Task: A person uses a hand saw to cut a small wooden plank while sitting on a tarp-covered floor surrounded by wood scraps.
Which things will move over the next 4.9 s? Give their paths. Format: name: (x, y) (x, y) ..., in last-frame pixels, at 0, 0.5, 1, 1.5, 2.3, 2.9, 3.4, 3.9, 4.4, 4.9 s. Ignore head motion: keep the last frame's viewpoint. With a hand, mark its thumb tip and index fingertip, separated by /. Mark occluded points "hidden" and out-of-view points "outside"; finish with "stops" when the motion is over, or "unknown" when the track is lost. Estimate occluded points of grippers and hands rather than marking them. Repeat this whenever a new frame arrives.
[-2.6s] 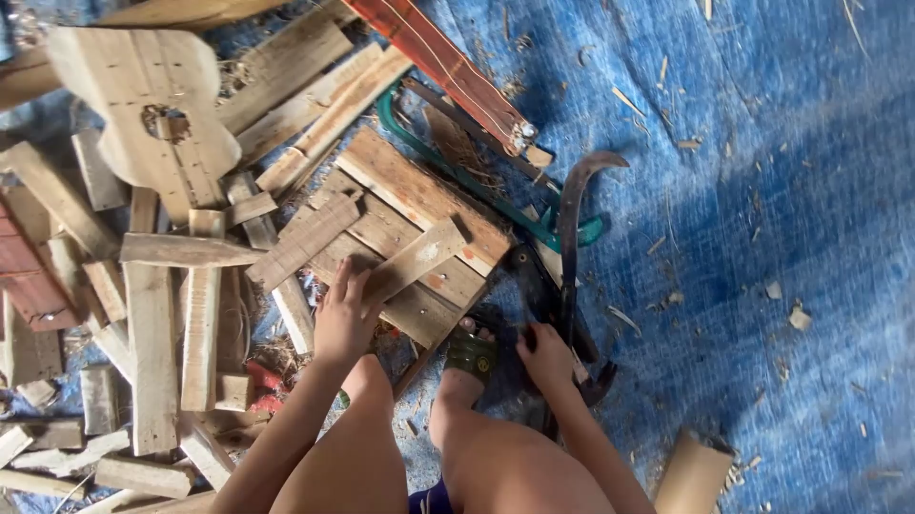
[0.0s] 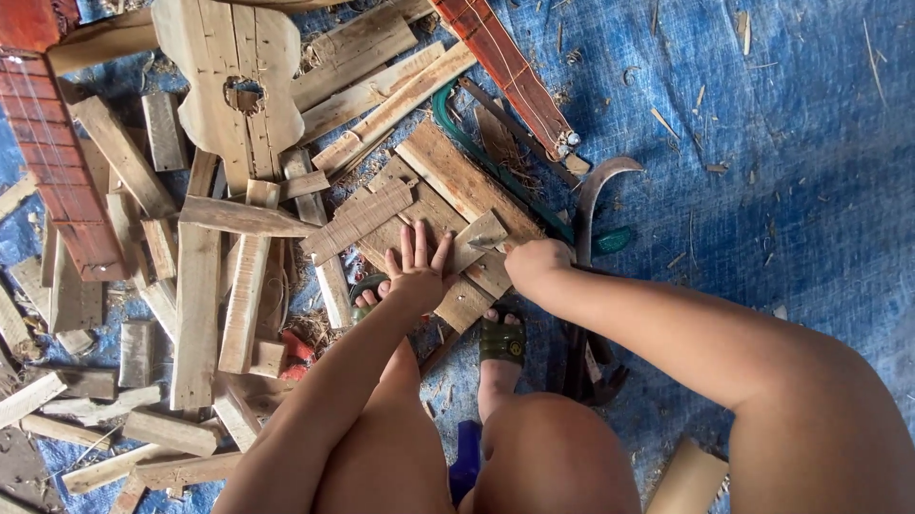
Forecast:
knife with a brown wooden handle: (496, 244) (545, 298) (501, 261) (537, 298) (545, 293) (514, 251) (519, 256) (551, 226) (505, 231) (548, 233)
right hand: (526, 268)/(537, 271) (501, 265)/(520, 294) (506, 271)/(531, 281) (501, 275)/(520, 300) (522, 275)/(534, 294) (527, 269)/(547, 284) (523, 271)/(538, 259) (529, 222)/(530, 229) (509, 233)/(540, 255) (515, 221)/(527, 223)

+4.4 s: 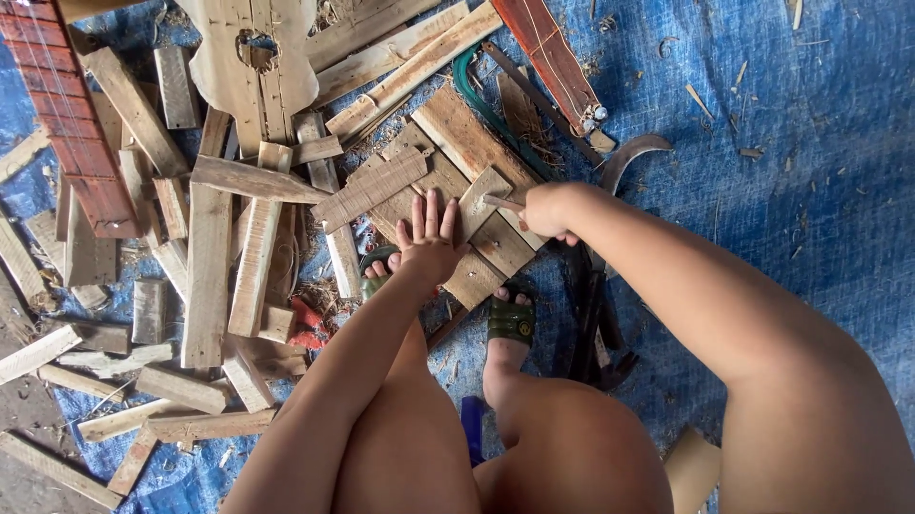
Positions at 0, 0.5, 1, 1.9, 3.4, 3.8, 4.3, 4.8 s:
knife with a brown wooden handle: (520, 208) (564, 213) (509, 212) (520, 222) (544, 268) (511, 217) (543, 266) (538, 261)
right hand: (524, 211)/(555, 236) (531, 199)/(543, 202) (549, 245)/(550, 241) (521, 228)/(537, 251) (521, 240)/(536, 264) (525, 234)/(532, 214) (505, 236)/(527, 262) (499, 249)/(527, 268)

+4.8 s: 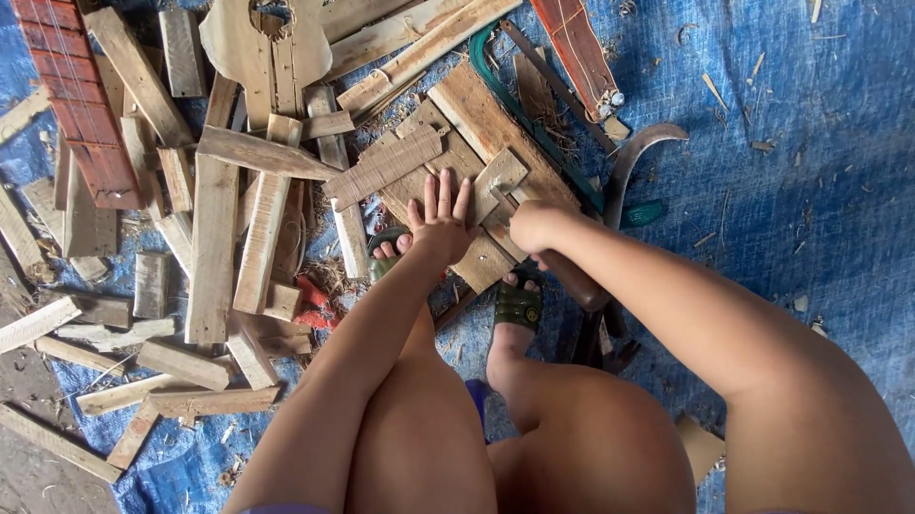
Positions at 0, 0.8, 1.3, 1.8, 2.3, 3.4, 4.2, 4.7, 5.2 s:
knife with a brown wooden handle: (548, 251) (540, 239) (515, 201) (543, 244) (537, 247) (528, 221) (546, 244) (521, 208) (525, 217)
right hand: (508, 238)/(536, 258) (508, 205)/(520, 241) (539, 222)/(548, 223) (516, 216)/(535, 244) (507, 212)/(518, 246) (530, 222)/(545, 250) (512, 202)/(536, 252) (530, 222)/(546, 236) (524, 215)/(544, 243)

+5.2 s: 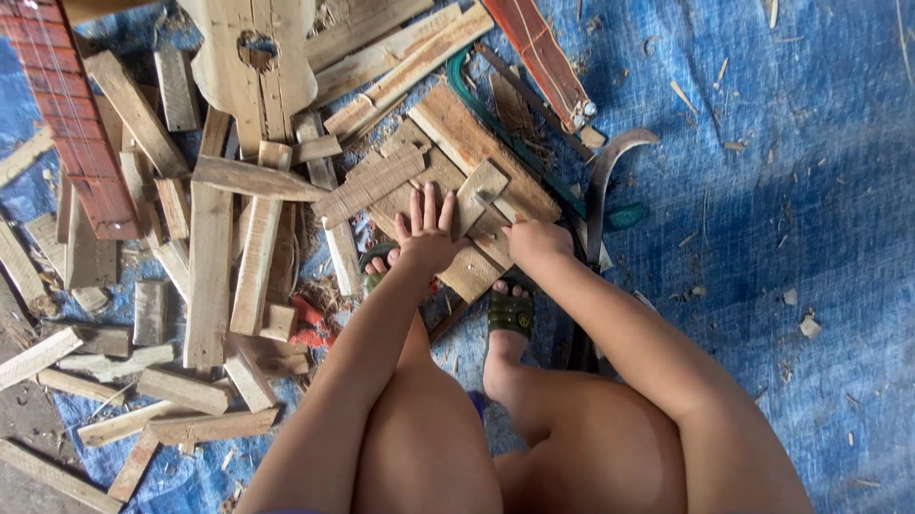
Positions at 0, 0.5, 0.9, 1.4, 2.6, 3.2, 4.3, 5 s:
small pale wooden plank with a gouged spot: (475, 198) (476, 201) (475, 200) (475, 201) (476, 198) (475, 215) (464, 209) (468, 222)
knife with a brown wooden handle: (509, 224) (512, 219) (509, 220) (502, 220) (504, 215) (523, 262) (547, 263) (525, 252)
left hand: (470, 239)/(449, 192) (469, 241)/(449, 194) (468, 239)/(449, 194) (469, 242)/(448, 196) (468, 243)/(450, 194) (471, 254)/(453, 205) (425, 256)/(407, 254) (458, 271)/(453, 270)
right hand: (507, 223)/(529, 249) (515, 225)/(536, 243) (501, 216)/(531, 244) (521, 227)/(526, 248) (511, 225)/(522, 240) (497, 250)/(503, 264) (535, 277)/(533, 244) (526, 280)/(518, 242)

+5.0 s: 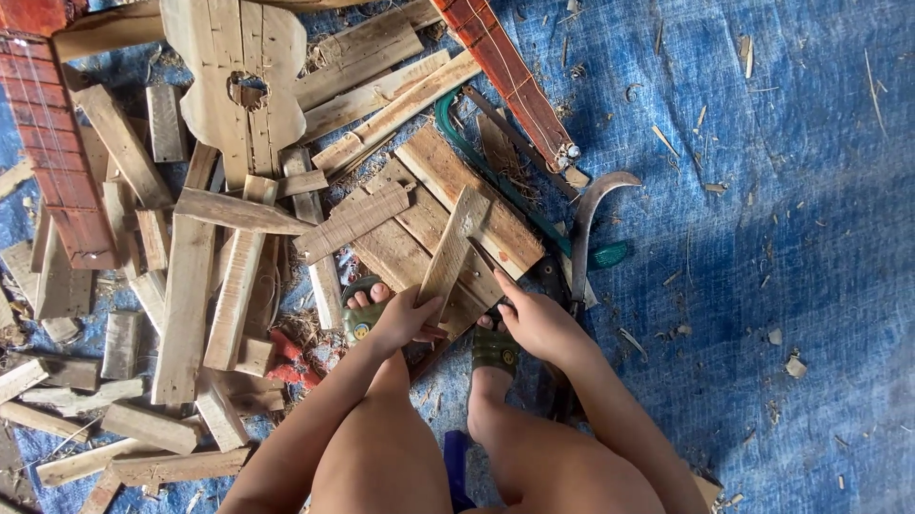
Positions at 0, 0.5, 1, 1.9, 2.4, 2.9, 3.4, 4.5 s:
knife with a brown wooden handle: (505, 281) (480, 260) (462, 255) (461, 246) (471, 271) (479, 273) (484, 270) (498, 288)
left hand: (441, 299)/(436, 297) (442, 299)/(441, 303) (444, 296)/(441, 302) (435, 299)/(434, 305) (425, 303)/(416, 312) (449, 288)/(427, 243) (453, 281)/(433, 239) (452, 283)/(430, 235)
right hand: (505, 309)/(498, 271) (490, 294)/(481, 259) (464, 299)/(470, 254) (464, 288)/(467, 252) (483, 305)/(477, 275) (485, 313)/(485, 274) (486, 308)/(489, 269) (489, 289)/(486, 274)

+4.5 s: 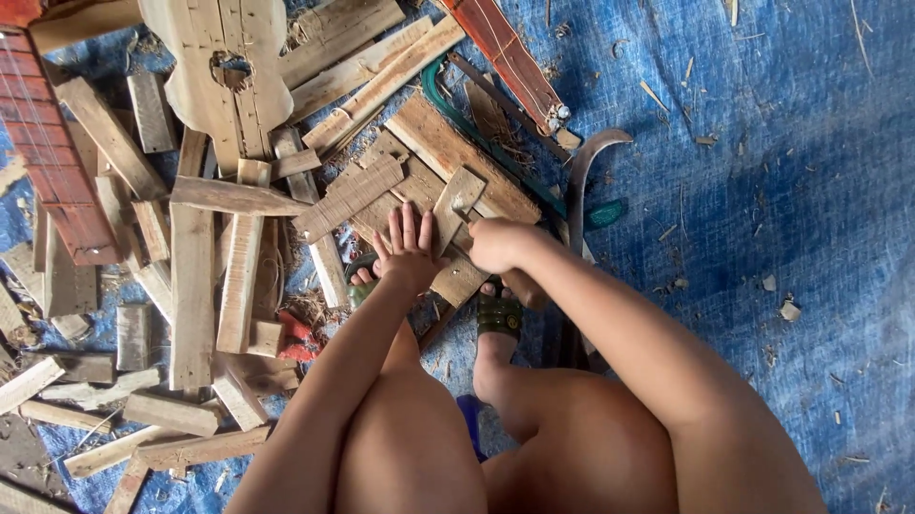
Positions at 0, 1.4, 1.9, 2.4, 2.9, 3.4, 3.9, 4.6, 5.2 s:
knife with a brown wooden handle: (496, 257) (486, 222) (482, 221) (480, 213) (472, 219) (486, 248) (482, 250) (488, 230) (479, 249)
right hand: (488, 259)/(484, 245) (507, 240)/(483, 218) (483, 238)/(483, 226) (506, 234)/(480, 212) (490, 245)/(473, 217) (475, 258)/(468, 233) (483, 257)/(478, 231) (488, 251)/(481, 224) (479, 253)/(476, 230)

